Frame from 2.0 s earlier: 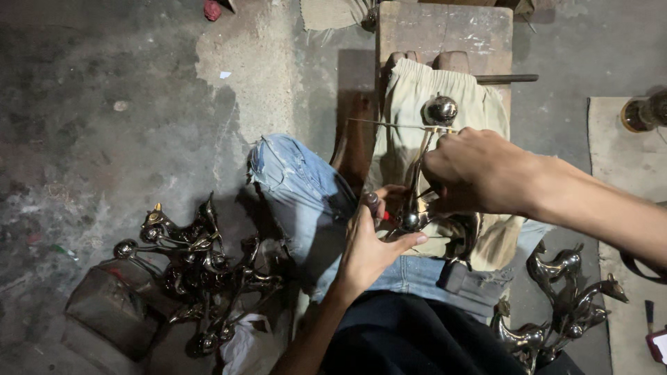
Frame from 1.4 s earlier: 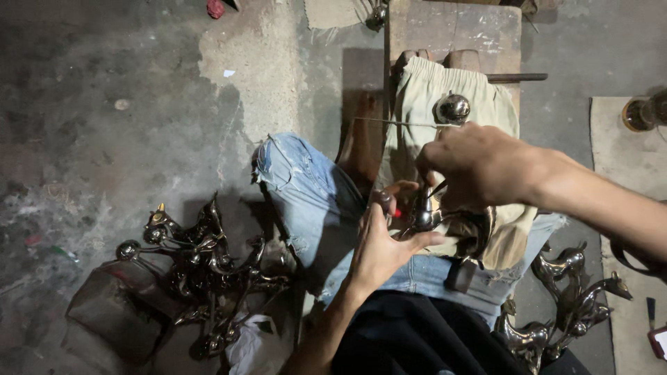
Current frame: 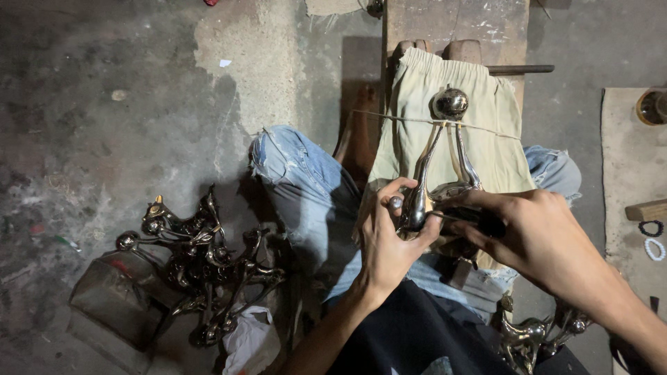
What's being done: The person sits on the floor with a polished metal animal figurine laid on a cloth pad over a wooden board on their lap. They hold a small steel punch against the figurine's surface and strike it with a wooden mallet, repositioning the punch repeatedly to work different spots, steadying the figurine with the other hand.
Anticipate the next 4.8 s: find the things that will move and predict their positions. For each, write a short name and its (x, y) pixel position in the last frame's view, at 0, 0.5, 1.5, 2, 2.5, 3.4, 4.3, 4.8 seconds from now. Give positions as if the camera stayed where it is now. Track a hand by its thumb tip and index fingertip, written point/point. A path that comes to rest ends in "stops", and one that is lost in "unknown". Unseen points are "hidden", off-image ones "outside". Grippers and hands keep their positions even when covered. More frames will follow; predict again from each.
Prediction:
steel punch with red band: (396, 205) (396, 208) (386, 205) (377, 197) (366, 191) (371, 197) (375, 210) (374, 215)
dark metal divider: (469, 216) (469, 221) (461, 192) (441, 188) hidden hidden (445, 204) (427, 195)
left hand: (435, 218)/(409, 184) (437, 219)/(410, 184) (429, 240)/(406, 188) (430, 234)/(399, 177) (418, 231)/(394, 187) (422, 228)/(395, 189) (417, 233)/(388, 211) (419, 239)/(397, 199)
right hand: (458, 230)/(455, 200) (460, 235)/(449, 202) (453, 216)/(442, 191) (447, 204)/(457, 178) (406, 205)/(413, 195) (448, 238)/(439, 209) (461, 194)/(452, 199) (469, 165)/(416, 173)

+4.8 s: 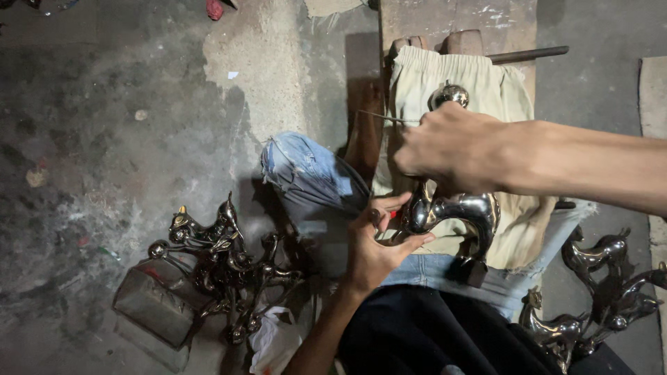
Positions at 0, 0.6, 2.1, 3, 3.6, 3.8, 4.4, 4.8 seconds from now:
steel punch with red band: (381, 216) (381, 212) (393, 207) (386, 204) (384, 202) (378, 209) (437, 177) hidden
dark metal divider: (435, 193) (475, 207) (479, 216) (471, 187) (454, 203) (506, 187) (591, 234) hidden
left hand: (430, 238)/(405, 198) (437, 240)/(405, 195) (439, 217)/(410, 188) (440, 232)/(410, 183) (439, 231)/(408, 184) (421, 228)/(395, 184) (449, 198)/(455, 183) (499, 220)/(508, 155)
right hand: (478, 159)/(423, 170) (472, 217)/(467, 190) (466, 231)/(461, 197) (462, 215)/(466, 185) (449, 207)/(472, 192) (489, 195)/(499, 157) (587, 224)/(597, 217) (487, 203)/(485, 175)

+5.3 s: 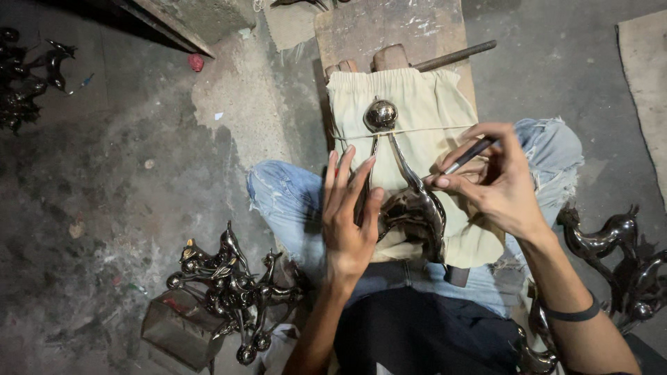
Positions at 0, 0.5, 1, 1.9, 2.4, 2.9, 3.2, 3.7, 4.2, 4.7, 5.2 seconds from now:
dark-handled steel scriber: (465, 158) (459, 156) (460, 149) (470, 160) (429, 211) (429, 205) (430, 204) (428, 207) (427, 213) (427, 216) (444, 206)
left hand: (377, 190)/(371, 161) (378, 188)/(370, 160) (372, 185)/(363, 159) (349, 184)/(344, 162) (339, 183)/(334, 165) (337, 183)/(331, 165) (337, 183)/(332, 165) (340, 182)/(334, 165) (342, 182)/(338, 165) (343, 182)/(340, 166) (345, 184)/(347, 163)
right hand: (441, 179)/(467, 139) (438, 178)/(435, 155) (440, 177)/(445, 170) (456, 180)/(459, 168) (392, 210)/(404, 200) (395, 203)/(404, 189) (396, 202)/(400, 195) (399, 205)/(399, 200) (396, 212)/(395, 202) (395, 218)/(394, 208) (418, 206)/(418, 186)

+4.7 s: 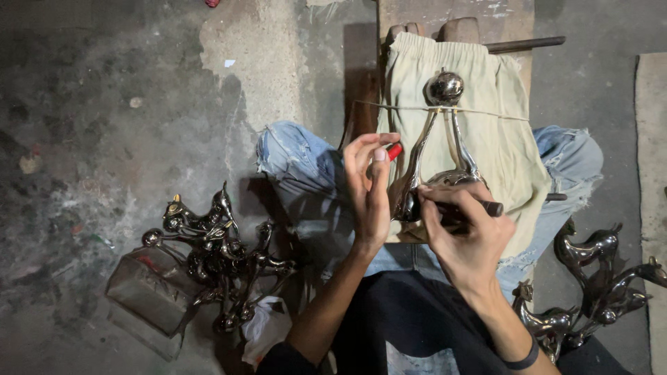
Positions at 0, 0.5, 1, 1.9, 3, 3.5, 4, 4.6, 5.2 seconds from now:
steel punch with red band: (392, 152) (387, 150) (473, 161) (488, 145) (510, 165) (465, 149) (446, 154) (469, 143) (515, 182)
wooden mallet: (466, 264) (466, 264) (466, 264) (466, 264) (658, 146) (618, 63) (490, 84) (574, 81) (654, 184)
dark-handled steel scriber: (467, 202) (497, 193) (540, 194) hidden hidden hidden hidden hidden hidden
left hand: (381, 154)/(376, 137) (391, 155)/(395, 134) (451, 182)/(470, 147) (490, 176)/(495, 141) (485, 165)/(520, 155) (457, 164)/(465, 142) (457, 164)/(452, 161) (458, 160)/(470, 139) (486, 180)/(530, 170)
right hand: (430, 199)/(432, 190) (466, 189)/(473, 169) (517, 187)/(567, 152) (487, 246)/(496, 223) (595, 172)/(631, 127) (575, 119)/(577, 47) (506, 99)/(490, 42) (570, 103)/(562, 53) (587, 195)/(623, 152)

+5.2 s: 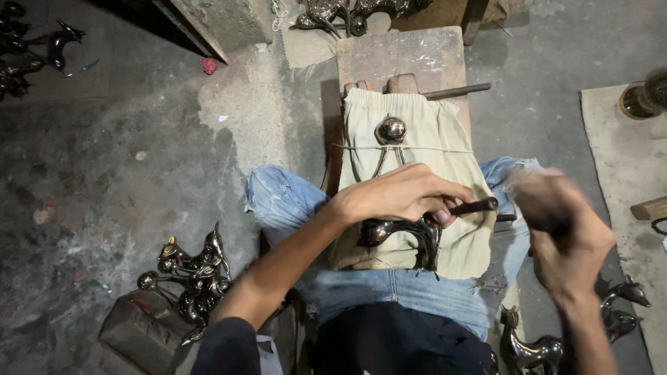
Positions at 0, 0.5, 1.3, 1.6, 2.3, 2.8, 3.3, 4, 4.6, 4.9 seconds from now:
steel punch with red band: (467, 208) (440, 178) (465, 204) (470, 219) (468, 205) (461, 192) (441, 179) (407, 176) (390, 187) (386, 189)
wooden mallet: (542, 200) (556, 184) (543, 199) (568, 222) (614, 192) (553, 169) (487, 154) (450, 127) (407, 94) (398, 83)
left hand: (443, 208)/(477, 197) (434, 192)/(453, 180) (436, 204)/(469, 195) (443, 213)/(478, 208) (448, 211)/(482, 206) (436, 202)/(462, 187) (424, 194)/(440, 171) (401, 187)/(403, 169) (396, 197)/(399, 200) (394, 199)/(395, 201)
right hand: (532, 216)/(549, 177) (512, 202)/(517, 198) (542, 202)/(541, 179) (552, 230)/(554, 203) (540, 211)/(544, 194) (527, 186)/(533, 172) (502, 167)/(496, 154) (483, 125)/(459, 98) (442, 112)/(416, 82) (443, 104)/(418, 76)

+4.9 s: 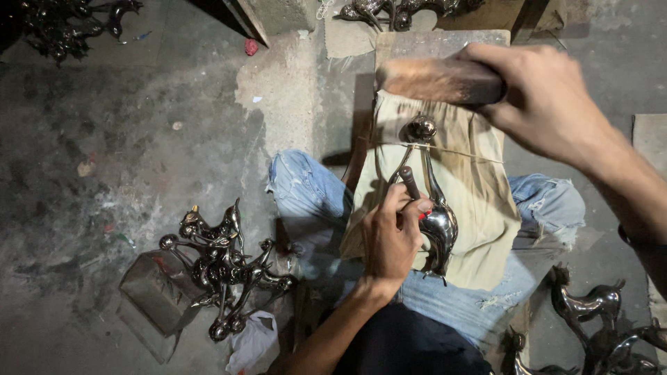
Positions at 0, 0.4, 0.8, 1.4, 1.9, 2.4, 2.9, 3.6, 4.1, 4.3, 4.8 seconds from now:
steel punch with red band: (412, 187) (399, 190) (413, 180) (421, 178) (433, 175) (441, 180) (443, 185) (435, 181) (436, 185) (445, 182) (460, 186)
wooden mallet: (440, 81) (420, 140) (431, 114) (435, 123) (459, 70) (487, 113) (491, 114) (486, 109) (477, 90) (494, 89) (524, 147)
left hand: (418, 199)/(419, 201) (418, 193)/(415, 195) (425, 190)/(422, 186) (430, 192)/(430, 185) (432, 190)/(437, 178) (442, 191)/(445, 186) (433, 197)/(441, 182) (440, 195)/(438, 191) (442, 197)/(440, 195) (442, 195)/(448, 189) (448, 196)/(458, 191)
right hand: (483, 109)/(462, 77) (473, 131)/(444, 97) (489, 125)/(461, 83) (488, 123)/(455, 96) (492, 117)/(478, 79) (531, 122)/(516, 93) (507, 132)/(496, 105) (533, 134)/(511, 100) (531, 130)/(498, 90) (550, 133)/(519, 100) (554, 148)/(541, 119)

